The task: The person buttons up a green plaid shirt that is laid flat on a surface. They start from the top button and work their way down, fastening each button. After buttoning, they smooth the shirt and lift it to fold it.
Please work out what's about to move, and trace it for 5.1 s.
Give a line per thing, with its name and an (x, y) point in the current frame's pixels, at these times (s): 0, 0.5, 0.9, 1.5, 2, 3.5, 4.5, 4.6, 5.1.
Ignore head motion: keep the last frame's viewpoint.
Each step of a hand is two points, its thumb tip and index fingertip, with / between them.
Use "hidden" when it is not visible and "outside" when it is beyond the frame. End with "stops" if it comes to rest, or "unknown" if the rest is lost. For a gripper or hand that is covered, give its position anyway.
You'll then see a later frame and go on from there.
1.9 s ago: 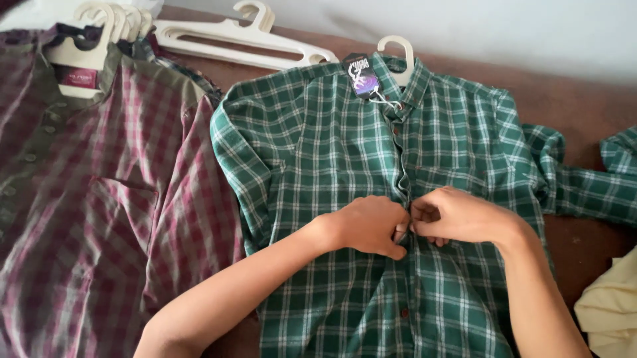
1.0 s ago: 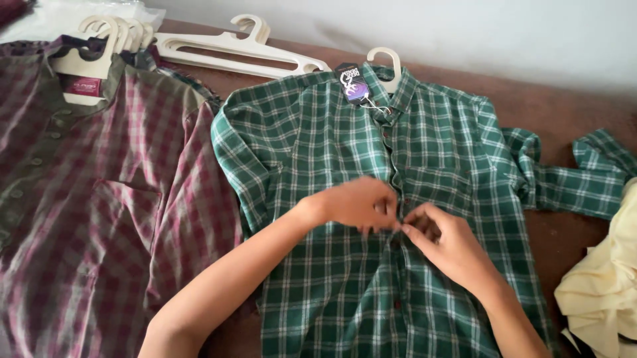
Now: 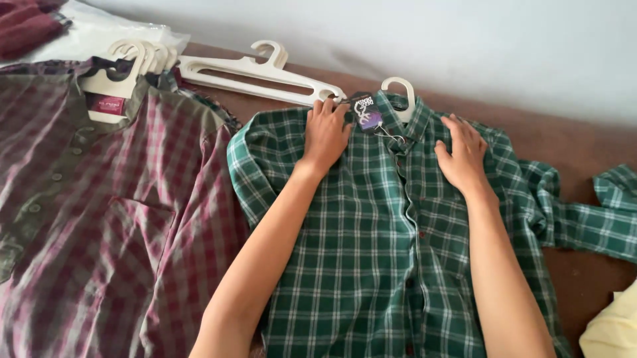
green plaid shirt on a white hanger: (406, 233) (417, 237) (419, 241) (407, 223) (405, 212) (392, 229) (380, 225) (379, 227) (384, 225)
left hand: (349, 127)/(348, 109) (353, 133)/(350, 122) (356, 130)/(361, 117) (376, 86)/(383, 74) (370, 79)/(373, 72) (382, 213)/(387, 192) (372, 276)/(370, 262) (372, 274)/(366, 263) (373, 282)/(362, 267)
right hand: (439, 144)/(442, 119) (454, 146)/(452, 118) (453, 143)/(459, 116) (483, 108)/(491, 97) (471, 106)/(480, 91) (396, 222)/(404, 221) (386, 275)/(399, 282) (379, 277)/(399, 285) (390, 278)/(394, 288)

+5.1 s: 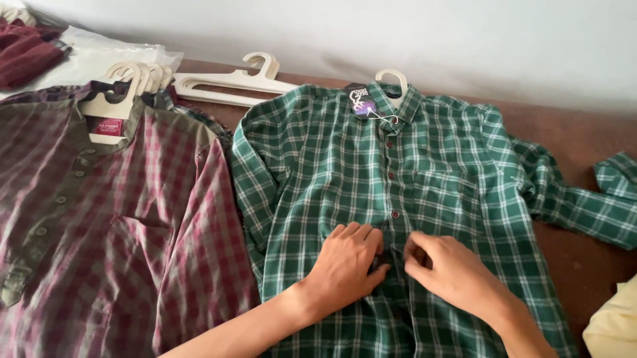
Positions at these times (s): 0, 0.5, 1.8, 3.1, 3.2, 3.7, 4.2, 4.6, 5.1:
green plaid shirt on a white hanger: (390, 215) (396, 213) (386, 205) stops
left hand: (386, 266)/(374, 253) (394, 252)/(388, 248) (393, 236)/(391, 238) (389, 238)/(384, 240) (388, 238)/(384, 239) (395, 237)/(385, 242) (389, 237)/(386, 245) (393, 238)/(386, 245) (394, 239)/(385, 241)
right hand: (402, 259)/(407, 268) (398, 242)/(397, 253) (403, 246)/(405, 246) (394, 247)/(398, 246) (394, 245)/(399, 246) (397, 245)/(401, 242) (394, 245)/(397, 244) (401, 241)/(401, 246) (405, 239)/(404, 246)

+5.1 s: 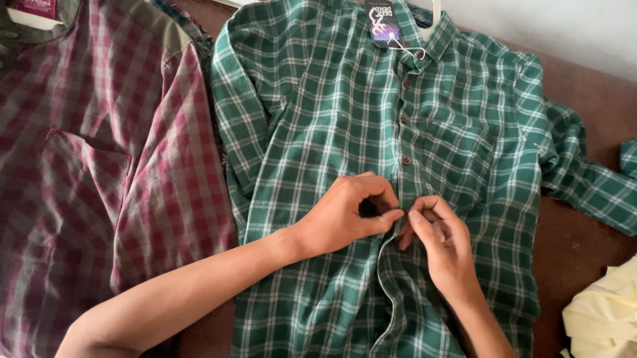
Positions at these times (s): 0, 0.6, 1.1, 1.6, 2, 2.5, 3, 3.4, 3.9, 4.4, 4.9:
left hand: (401, 215)/(390, 216) (404, 223)/(394, 212) (400, 222)/(388, 216) (405, 214)/(393, 215) (399, 246)/(385, 231) (377, 270)/(375, 251) (391, 234)/(402, 230) (390, 205)/(388, 208) (386, 227)/(388, 232) (394, 228)/(390, 229) (400, 234)/(396, 234)
right hand: (412, 214)/(407, 221) (412, 213)/(406, 221) (410, 216)/(406, 218) (380, 261)/(392, 251) (402, 232)/(400, 241) (406, 229)/(398, 241) (400, 246)/(397, 250) (424, 219)/(421, 217) (416, 220)/(409, 216) (409, 228)/(405, 218) (410, 227)/(415, 228)

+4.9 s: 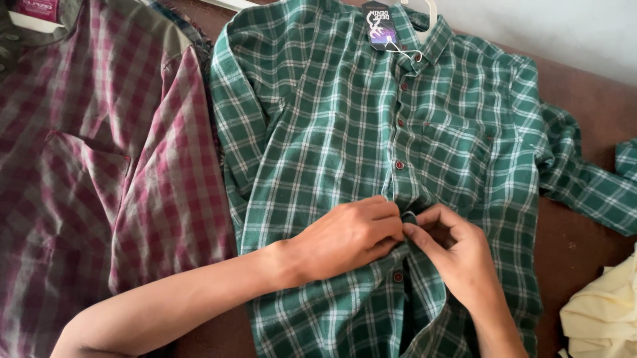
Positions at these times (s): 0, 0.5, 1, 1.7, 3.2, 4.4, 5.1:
left hand: (398, 238)/(394, 238) (399, 236)/(393, 237) (400, 235)/(397, 237) (400, 236)/(394, 229) (400, 233)/(386, 230) (404, 226)/(394, 224) (393, 229)/(391, 227)
right hand: (407, 231)/(411, 233) (412, 234)/(404, 223) (410, 232)/(404, 225) (407, 238)/(398, 229) (407, 236)/(401, 231) (414, 228)/(399, 224) (410, 236)/(397, 226)

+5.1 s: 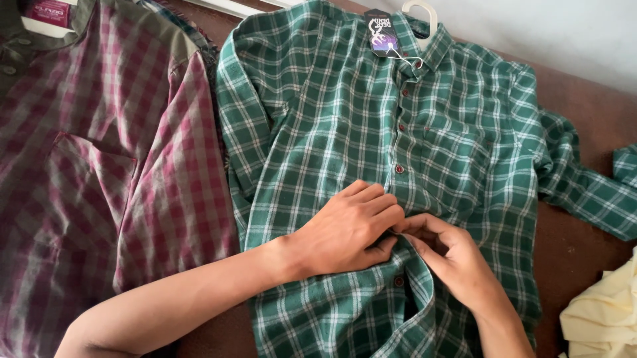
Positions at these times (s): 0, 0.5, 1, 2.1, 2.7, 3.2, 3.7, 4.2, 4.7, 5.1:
left hand: (391, 230)/(389, 229) (395, 231)/(386, 230) (396, 235)/(385, 228) (389, 224)/(385, 228) (387, 223)/(386, 229) (393, 227)/(393, 231) (393, 228)/(390, 230) (392, 225)/(386, 230) (402, 266)/(395, 268) (399, 282)/(385, 251)
right hand: (408, 239)/(395, 229) (405, 234)/(394, 231) (408, 236)/(395, 226) (405, 236)/(394, 230) (402, 238)/(395, 233) (406, 235)/(399, 241) (401, 235)/(395, 235) (401, 234)/(396, 233) (434, 216)/(427, 212) (418, 282)/(446, 293)

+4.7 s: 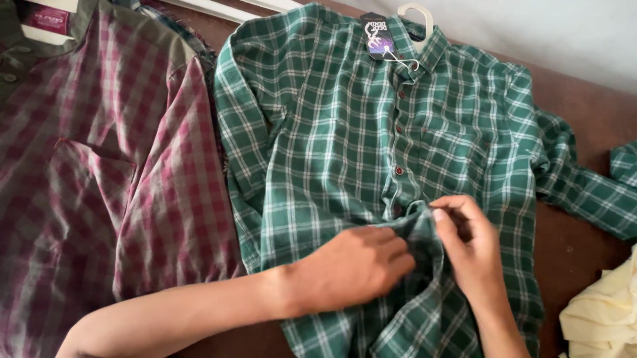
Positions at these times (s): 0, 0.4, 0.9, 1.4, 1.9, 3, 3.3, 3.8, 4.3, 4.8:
green plaid shirt on a white hanger: (393, 176) (395, 178) (393, 170) (390, 167) (391, 163) (387, 165) stops
left hand: (401, 265)/(394, 267) (400, 282)/(385, 251) (394, 239)/(391, 227) (376, 213)/(375, 201) (373, 205)/(377, 207) (399, 221)/(385, 212) (379, 217)/(382, 206) (381, 216)/(389, 207) (385, 211)/(386, 209) (388, 207)/(380, 212)
right hand: (433, 215)/(426, 211) (418, 281)/(446, 292) (414, 239)/(430, 257) (393, 214)/(393, 213) (472, 232)/(469, 210) (392, 221)/(393, 203) (396, 216)/(396, 199) (395, 215)/(395, 203) (402, 213)/(405, 201) (403, 213)/(408, 198)

